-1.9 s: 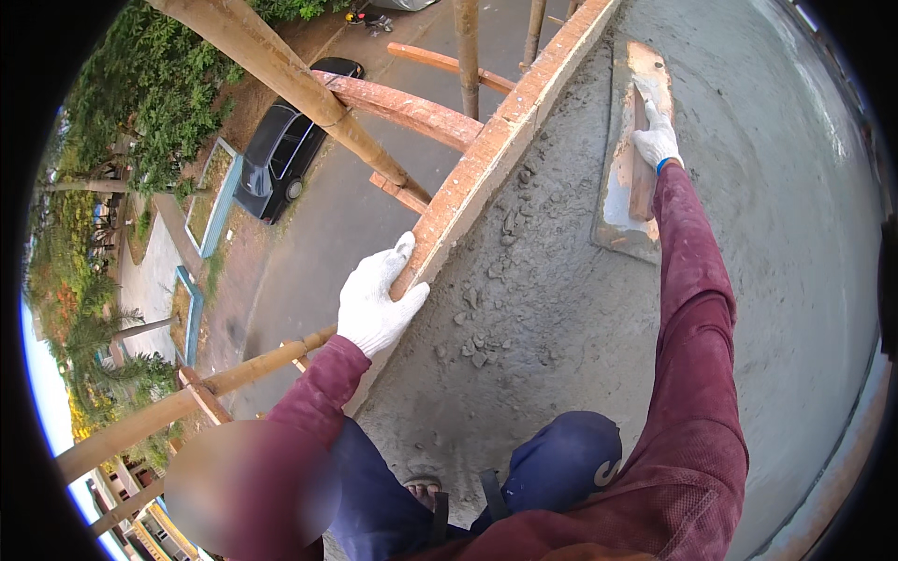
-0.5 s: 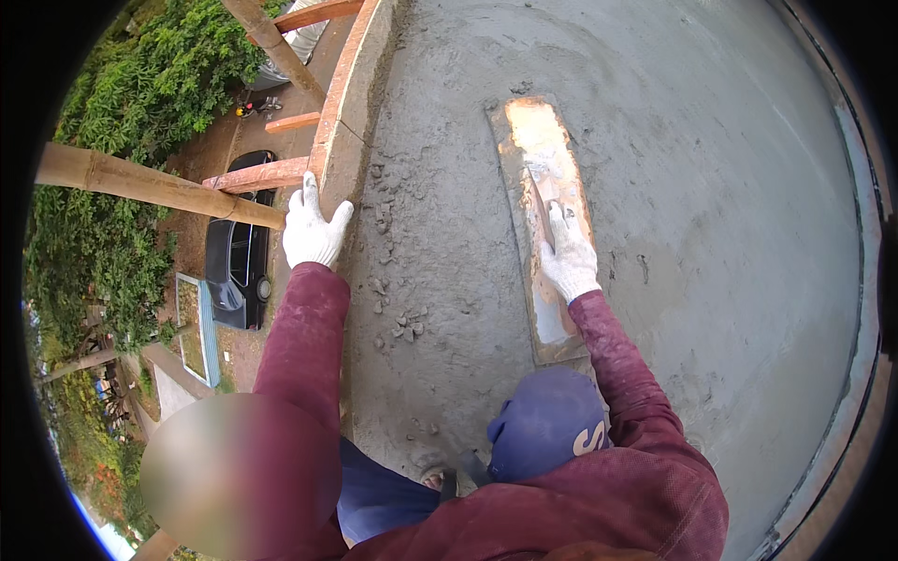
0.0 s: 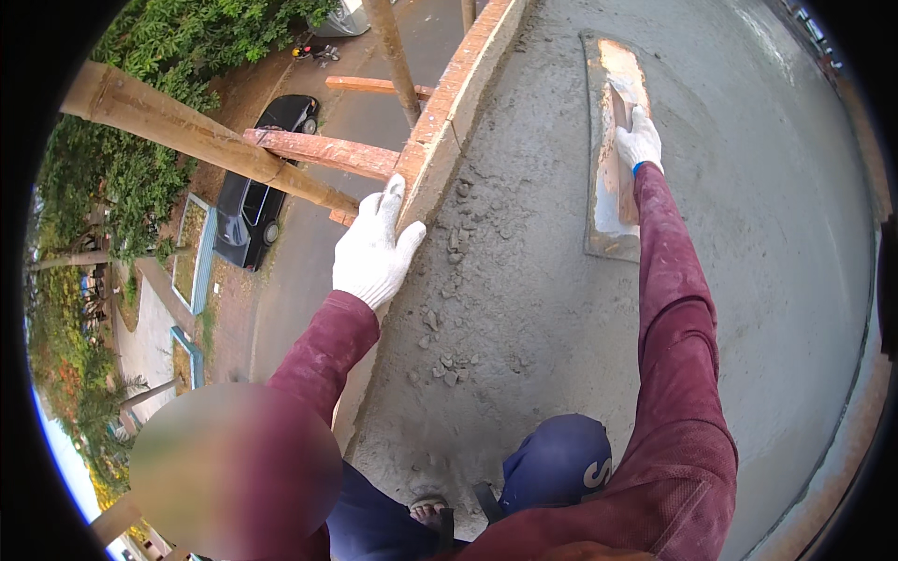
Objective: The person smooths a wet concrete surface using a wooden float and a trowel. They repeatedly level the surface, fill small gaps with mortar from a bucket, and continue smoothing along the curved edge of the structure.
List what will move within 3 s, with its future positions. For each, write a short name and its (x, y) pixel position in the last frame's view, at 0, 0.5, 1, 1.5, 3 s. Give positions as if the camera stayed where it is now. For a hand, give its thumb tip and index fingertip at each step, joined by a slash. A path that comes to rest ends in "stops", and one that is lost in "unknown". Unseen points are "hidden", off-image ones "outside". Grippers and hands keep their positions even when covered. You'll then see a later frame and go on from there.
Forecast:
long wooden float: (617, 144) (568, 235) (599, 139) (580, 150) (538, 342)
left hand: (418, 227)/(395, 181) (419, 226)/(397, 180) (417, 227)/(395, 181) (418, 229)/(394, 184) (422, 208)/(395, 170)
right hand: (620, 125)/(636, 106) (578, 252)/(576, 211) (592, 118)/(616, 94) (579, 131)/(587, 95) (571, 382)/(571, 340)

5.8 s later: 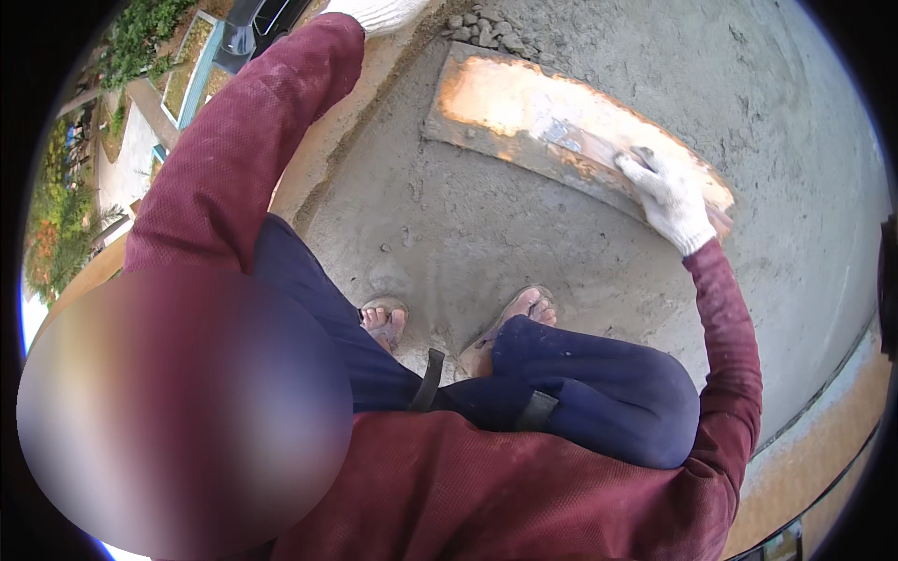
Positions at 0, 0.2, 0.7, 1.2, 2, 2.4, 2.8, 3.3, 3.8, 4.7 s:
long wooden float: (578, 137) (601, 147) (573, 89) (592, 127) (558, 105) (566, 66) (573, 46) (585, 71) (668, 166) (668, 166)
metal trowel with wooden handle: hidden hidden hidden hidden hidden hidden hidden hidden (572, 448) (745, 472)
right hand: (629, 187)/(617, 166) (659, 218)/(672, 186) (573, 94)/(609, 63) (584, 132)/(622, 96) (565, 107)/(585, 64) (567, 56)/(594, 23) (571, 36)/outside (583, 79)/(621, 51) (652, 420)/(653, 415) (707, 495)/(721, 475)

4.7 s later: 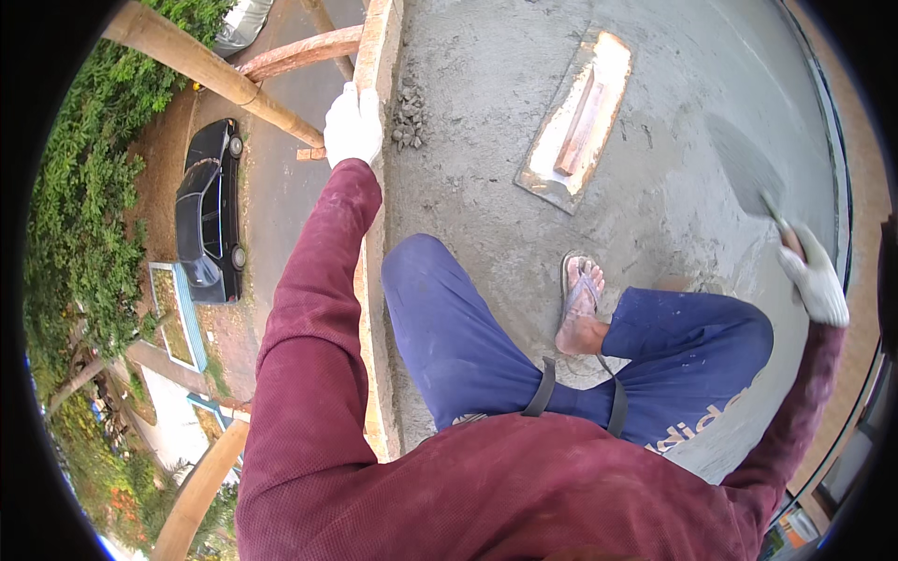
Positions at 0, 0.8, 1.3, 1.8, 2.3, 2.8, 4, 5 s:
metal trowel with wooden handle: (761, 194) (449, 84) (452, 134) (453, 146) (416, 153) (429, 147) (576, 168) (447, 107)
right hand: (784, 249)/(783, 234) (486, 122)/(475, 101) (457, 168)/(470, 146) (446, 194)/(464, 163) (411, 189)/(426, 160) (428, 191)/(440, 161) (573, 228)/(581, 200) (495, 152)/(473, 124)

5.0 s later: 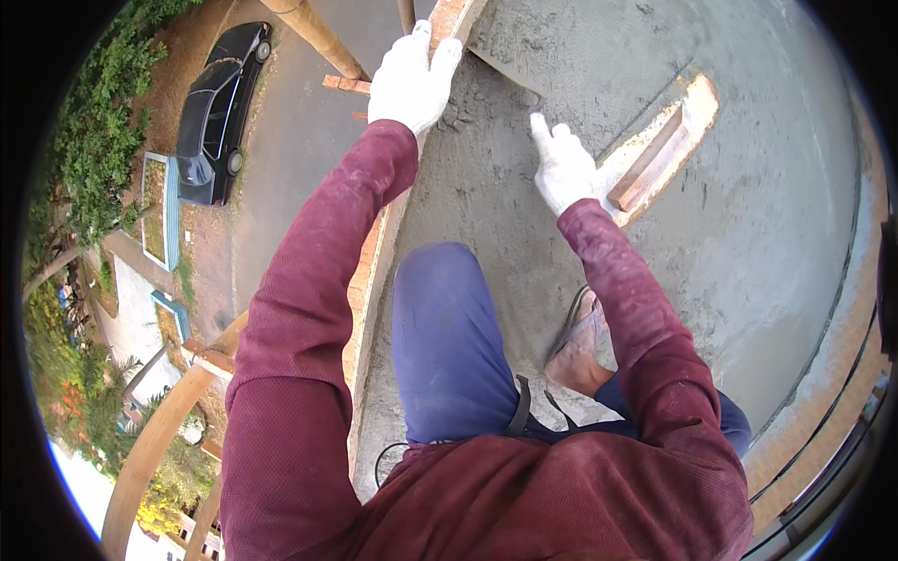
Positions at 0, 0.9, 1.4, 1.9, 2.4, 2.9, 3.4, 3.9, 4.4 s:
metal trowel with wooden handle: (522, 88) (482, 161) (462, 133) (568, 213) (687, 394) (580, 85) (524, 88) (504, 108) (471, 98)
left hand: (451, 44)/(415, 23) (441, 41)/(420, 26) (437, 53)/(430, 32) (434, 40)/(413, 21) (414, 35)/(396, 25) (448, 48)/(414, 25) stops
right hand: (554, 156)/(542, 116) (475, 208)/(488, 186) (451, 175)/(464, 153) (559, 273)/(567, 240) (673, 435)/(671, 422) (579, 120)/(578, 109) (534, 118)/(529, 112) (506, 143)/(509, 129) (462, 132)/(484, 116)

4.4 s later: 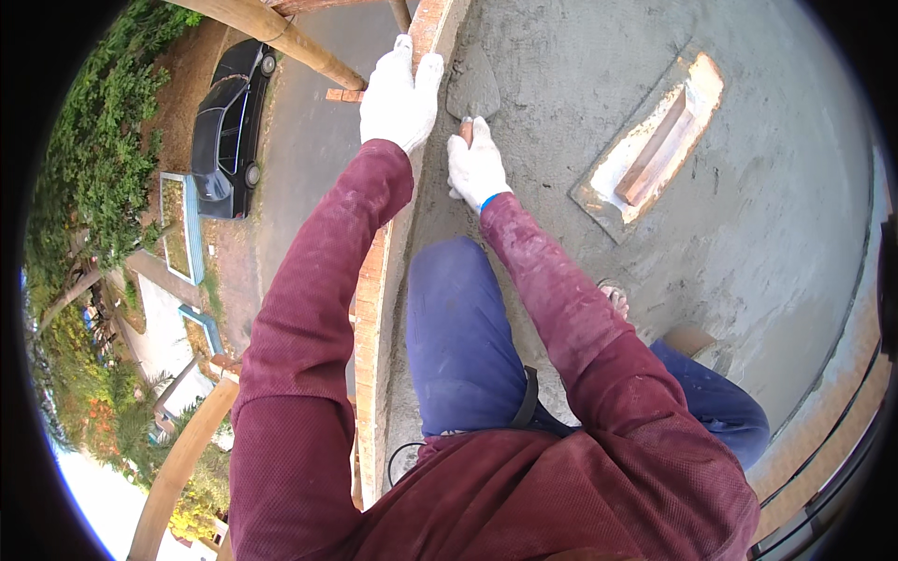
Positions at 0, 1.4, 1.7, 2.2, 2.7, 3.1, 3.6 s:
long wooden float: (654, 143) (654, 143) (654, 143) (587, 149) (500, 71) (498, 117) (496, 106)
left hand: (441, 59)/(406, 37) (454, 47)/(427, 28) (423, 53)/(404, 38) (425, 50)/(405, 34) (434, 62)/(406, 41) (442, 73)/(414, 44) (438, 62)/(410, 38)
right hand: (465, 137)/(488, 117) (680, 430)/(687, 422) (703, 191)/(733, 169) (587, 145)/(622, 112) (483, 72)/(501, 28) (471, 170)/(480, 120) (475, 119)/(482, 70)

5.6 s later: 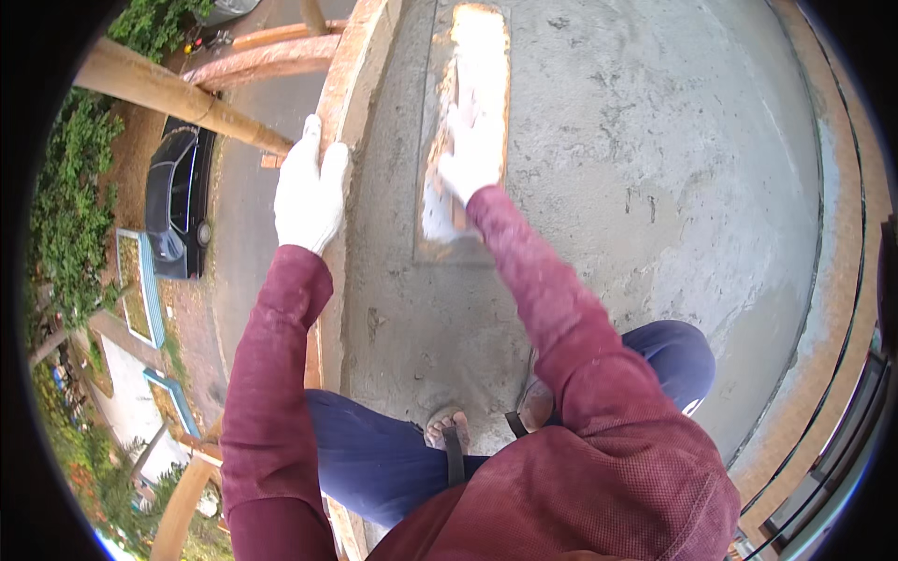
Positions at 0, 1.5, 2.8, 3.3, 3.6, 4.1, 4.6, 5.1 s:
long wooden float: (463, 126) (704, 186) (636, 184) (672, 221) (689, 237) (694, 246) (665, 221) (619, 182)
left hand: (337, 151)/(309, 123) (311, 160)/(284, 129) (291, 169)/(261, 138) (289, 150)/(259, 124) (298, 147)/(267, 122) (291, 148)/(263, 123) (295, 159)/(266, 130) (310, 158)/(278, 128)
right hand: (447, 150)/(448, 100) (697, 199)/(712, 188) (639, 225)/(654, 199) (670, 243)/(689, 226) (683, 248)/(703, 239) (695, 252)/(714, 245) (663, 239)/(688, 220) (619, 208)/(638, 173)

